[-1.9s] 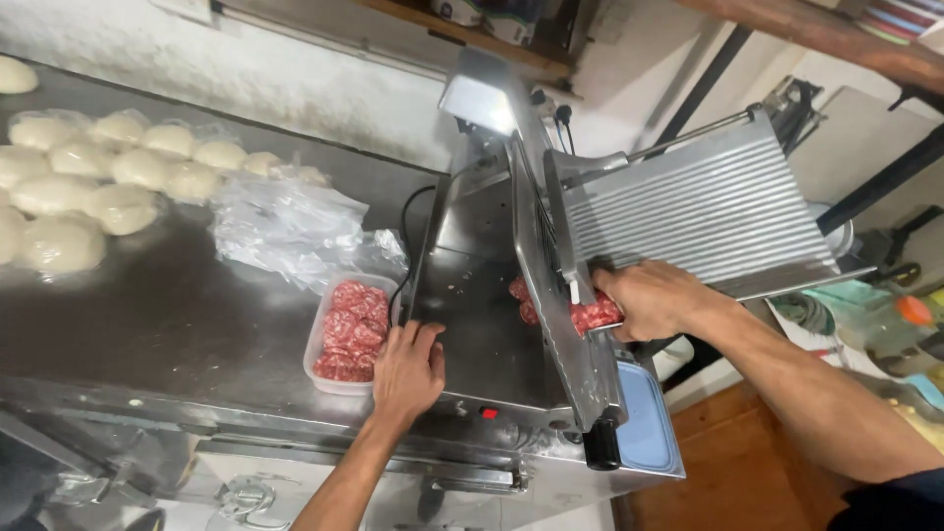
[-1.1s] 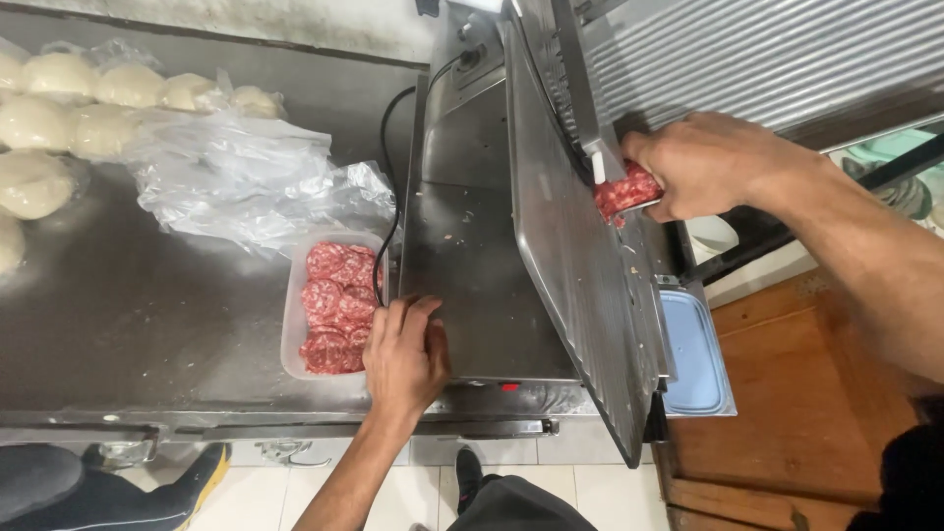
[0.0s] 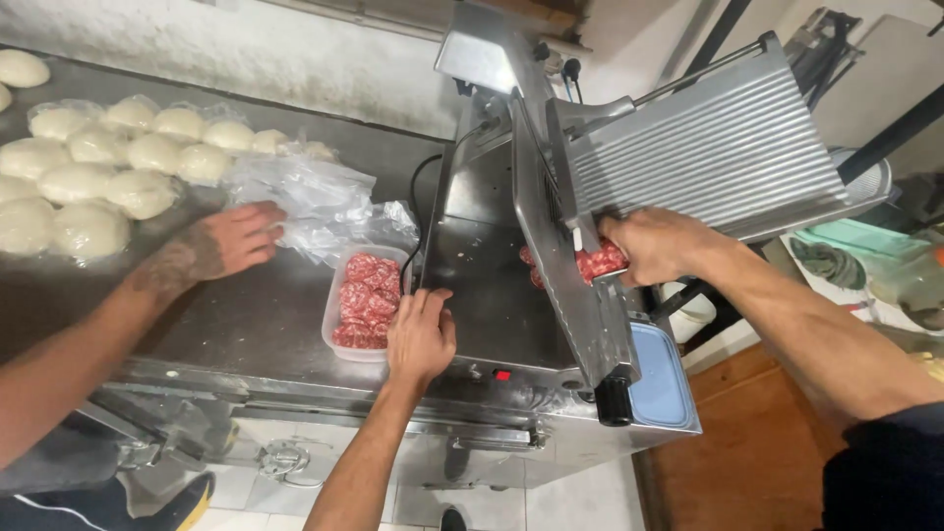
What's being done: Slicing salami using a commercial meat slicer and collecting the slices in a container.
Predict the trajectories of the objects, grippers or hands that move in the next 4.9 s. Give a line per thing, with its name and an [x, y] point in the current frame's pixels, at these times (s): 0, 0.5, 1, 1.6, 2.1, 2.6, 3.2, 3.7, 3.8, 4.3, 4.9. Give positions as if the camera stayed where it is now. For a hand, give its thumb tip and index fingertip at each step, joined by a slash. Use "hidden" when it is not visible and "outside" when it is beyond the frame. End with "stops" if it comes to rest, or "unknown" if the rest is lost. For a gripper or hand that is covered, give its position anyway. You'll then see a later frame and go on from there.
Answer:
salami log with yellow string: [602, 261] [601, 265] [589, 225] [588, 210] [596, 264] [624, 285] [609, 293] [611, 297] [611, 294] [614, 310] [611, 290]
ribbed metal slicer carriage: [701, 155] [681, 153] [654, 132] [654, 126] [685, 161] [720, 189] [678, 209] [678, 209] [678, 209] [685, 206] [687, 181]
metal slicer clamp arm with white tip: [568, 174] [568, 174] [568, 174] [568, 174] [568, 174] [564, 188] [556, 176] [555, 186] [556, 189] [561, 216] [545, 149]
left hand: [444, 315]/[446, 293] [445, 320]/[445, 298] [439, 321]/[440, 295] [433, 330]/[434, 305] [493, 294]/[479, 276] [576, 267]/[569, 266] [544, 247]/[539, 248] [554, 278]/[544, 289] [553, 283]/[544, 295] [567, 305]/[554, 315] [443, 293]/[428, 282]
right hand: [625, 281]/[614, 245] [623, 281]/[615, 246] [608, 243]/[597, 215] [605, 233]/[593, 201] [620, 287]/[616, 250] [618, 308]/[631, 276] [604, 303]/[606, 280] [597, 319]/[612, 289] [597, 317]/[614, 287] [615, 342]/[627, 292] [636, 314]/[634, 267]

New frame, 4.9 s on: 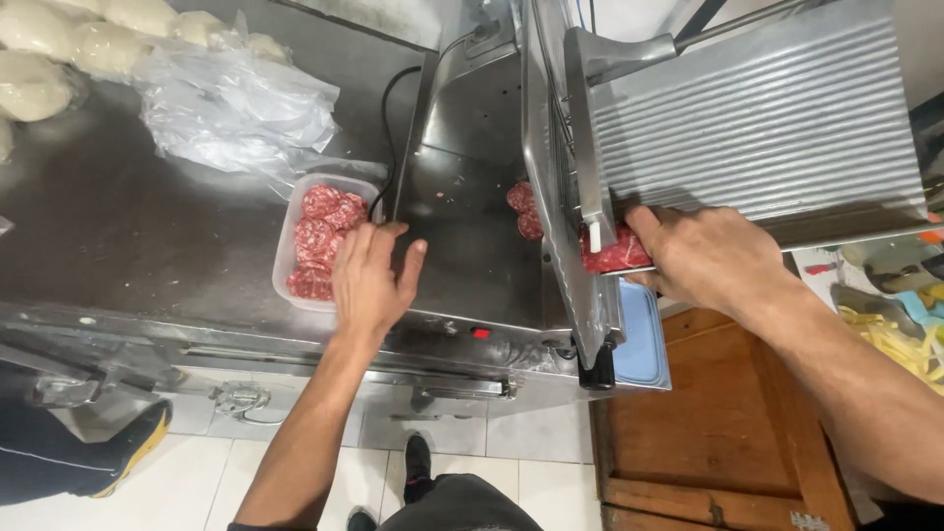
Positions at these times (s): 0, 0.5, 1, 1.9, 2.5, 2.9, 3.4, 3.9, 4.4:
salami log with yellow string: [619, 251] [604, 190] [597, 156] [608, 186] [601, 186] [598, 147] [607, 133] [613, 198] [624, 257]
ribbed metal slicer carriage: [745, 125] [720, 68] [702, 48] [733, 70] [710, 60] [697, 34] [695, 27] [726, 107] [683, 158]
left hand: [420, 243]/[403, 228] [418, 248]/[411, 228] [411, 249]/[408, 231] [408, 255]/[417, 241] [407, 251]/[413, 238] [403, 251]/[411, 236] [400, 259]/[412, 242] [409, 260]/[418, 245] [384, 284]/[379, 267]
right hand: [645, 282]/[651, 225] [615, 219]/[637, 171] [610, 189]/[633, 138] [622, 221]/[640, 163] [612, 219]/[634, 170] [606, 183]/[630, 136] [613, 169]/[630, 116] [624, 228]/[637, 175] [641, 286]/[647, 223]

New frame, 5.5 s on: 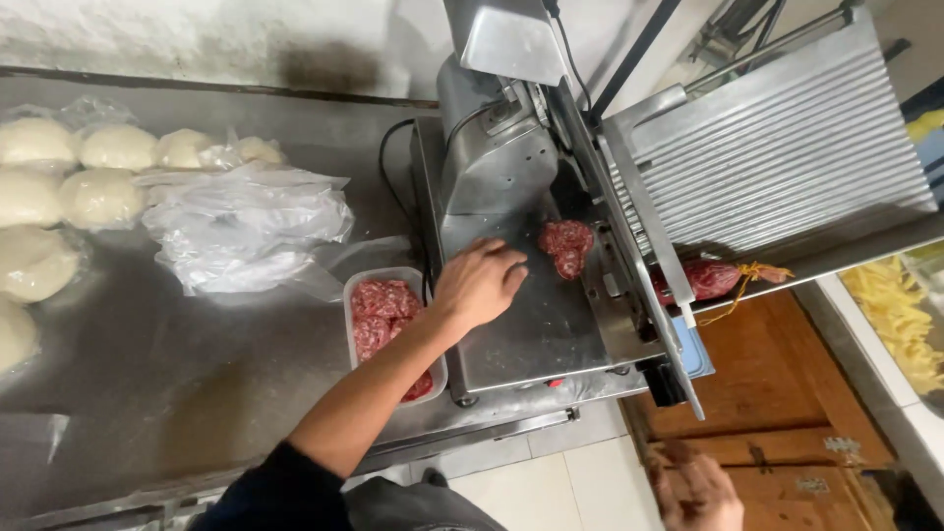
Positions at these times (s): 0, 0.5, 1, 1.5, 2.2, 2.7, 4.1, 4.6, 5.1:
bunch of salami slices: [565, 239] [556, 254] [546, 268] [546, 274] [547, 286] [538, 289] [402, 358] [407, 352] hidden
left hand: [522, 270]/[520, 258] [565, 251]/[558, 222] [568, 269]/[554, 250] [556, 270]/[551, 249] [554, 293]/[551, 259] [546, 296]/[555, 269] [403, 390]/[405, 365] [407, 383]/[406, 365] [590, 296]/[561, 289]
right hand: [655, 463]/[663, 445] [633, 474]/[637, 465] [639, 465]/[644, 453] [633, 469]/[637, 454] [630, 468]/[632, 451] [626, 469]/[631, 451] [597, 467]/[596, 445] [590, 467]/[591, 445] [605, 472]/[606, 454]

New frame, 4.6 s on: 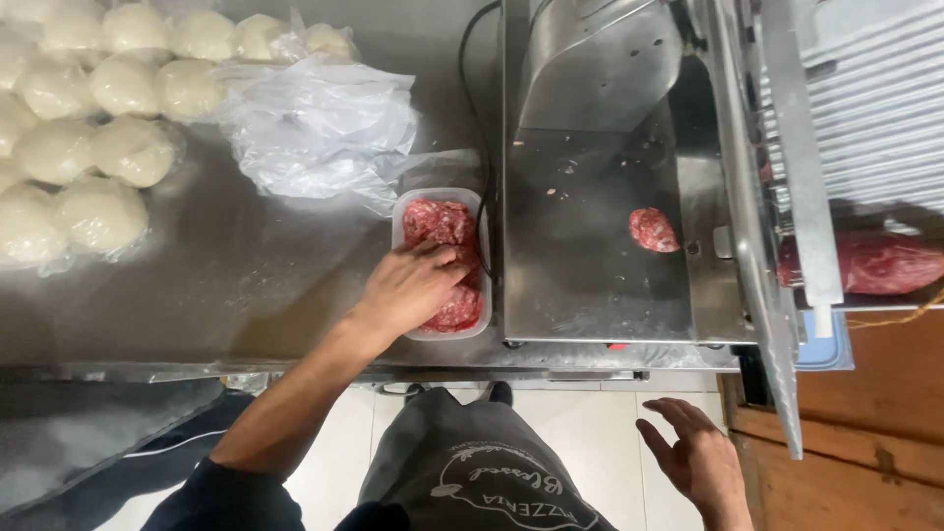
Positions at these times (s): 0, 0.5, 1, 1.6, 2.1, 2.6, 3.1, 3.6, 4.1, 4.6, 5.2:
salami log with yellow string: [878, 263] [878, 263] [878, 263] [878, 263] [878, 263] [878, 263] [878, 263] [878, 263] [899, 238] [864, 226] outside
ribbed metal slicer carriage: [878, 103] [878, 103] [878, 103] [878, 103] [878, 103] [878, 103] [878, 103] [878, 103] [878, 103] outside outside
metal slicer clamp arm with white tip: [801, 155] [801, 155] [801, 155] [801, 155] [801, 155] [801, 155] [801, 155] [801, 155] [801, 155] [816, 138] [859, 36]
small stack of salami slices: [653, 230] [657, 225] [661, 221] [660, 238] [512, 246] [465, 264] [470, 259] hidden hidden hidden hidden
left hand: [457, 295]/[460, 275] [703, 238]/[665, 221] [663, 219]/[652, 203] [653, 241]/[667, 222] [517, 245]/[510, 225] [443, 306]/[446, 280] [452, 288]/[459, 290] [450, 300]/[463, 271] outside/[895, 409] [850, 319]/[816, 303] [892, 233]/[829, 253]
right hand: [642, 425]/[651, 403] [659, 434]/[666, 416] [672, 436]/[679, 417] [676, 436]/[681, 415] [658, 436]/[664, 413] [636, 440]/[643, 416] [611, 447]/[619, 425] [796, 499]/[806, 474] outside [938, 292]/outside outside

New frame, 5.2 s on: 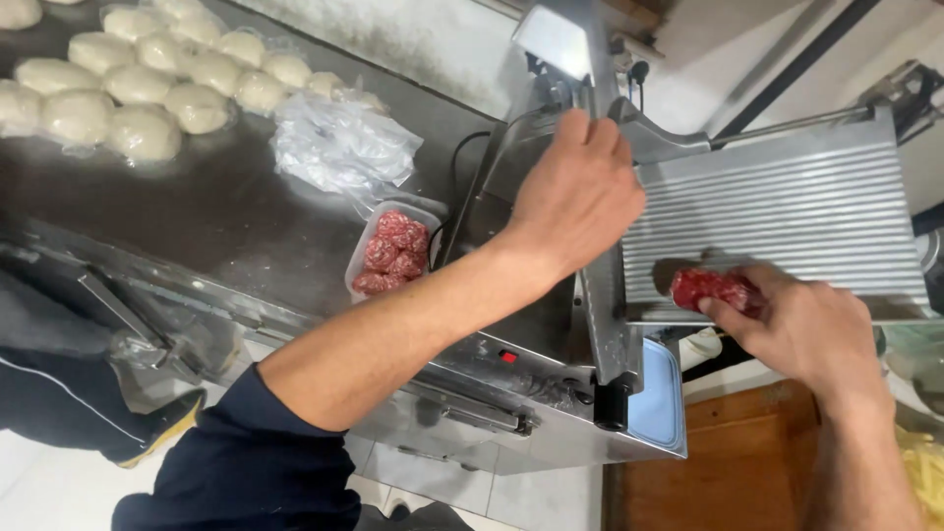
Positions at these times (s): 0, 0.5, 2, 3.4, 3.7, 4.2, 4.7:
salami log with yellow string: [715, 291] [677, 300] [639, 326] [645, 260] [644, 235] [640, 209] [641, 193]
ribbed metal slicer carriage: [767, 221] [767, 221] [799, 238] [757, 178] [756, 165] [747, 151] [744, 118]
metal slicer clamp arm with white tip: [619, 140] [613, 148] [639, 225] [604, 113] stops
left hand: [601, 187]/[578, 195] [590, 218]/[576, 215] [610, 309]/[599, 307] [476, 269]/[474, 257] [470, 271]/[473, 259] [464, 272]/[471, 259] [459, 274]/[470, 261]
right hand: [712, 306]/[739, 279] [670, 324]/[677, 274] [667, 343]/[660, 297] [664, 275]/[672, 229] [656, 252]/[675, 211] [649, 229]/[672, 186] [647, 219]/[672, 175]

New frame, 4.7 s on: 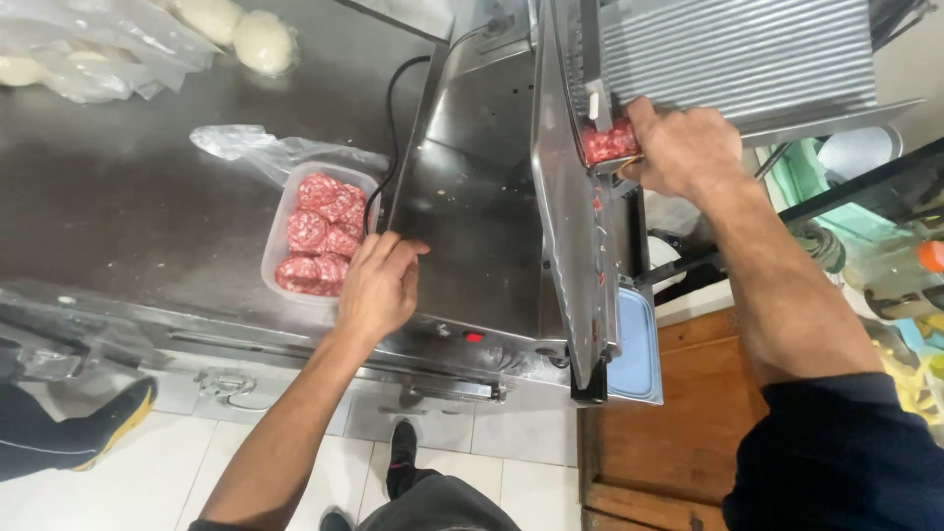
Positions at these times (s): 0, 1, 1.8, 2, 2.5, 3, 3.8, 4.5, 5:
salami log with yellow string: [612, 142] [613, 200] [614, 141] [618, 140] [622, 222] [618, 222] [622, 164] [627, 141] [630, 210]
ribbed metal slicer carriage: [737, 44] [735, 89] [723, 49] [734, 50] [745, 120] [744, 112] [741, 77] [744, 45] [764, 108]
right hand: [623, 177]/[650, 121] [615, 224]/[621, 169] [617, 167]/[621, 117] [620, 169]/[626, 119] [628, 250]/[628, 190] [629, 248]/[623, 194] [634, 186]/[628, 139] [632, 161]/[638, 119] [635, 231]/[642, 179]

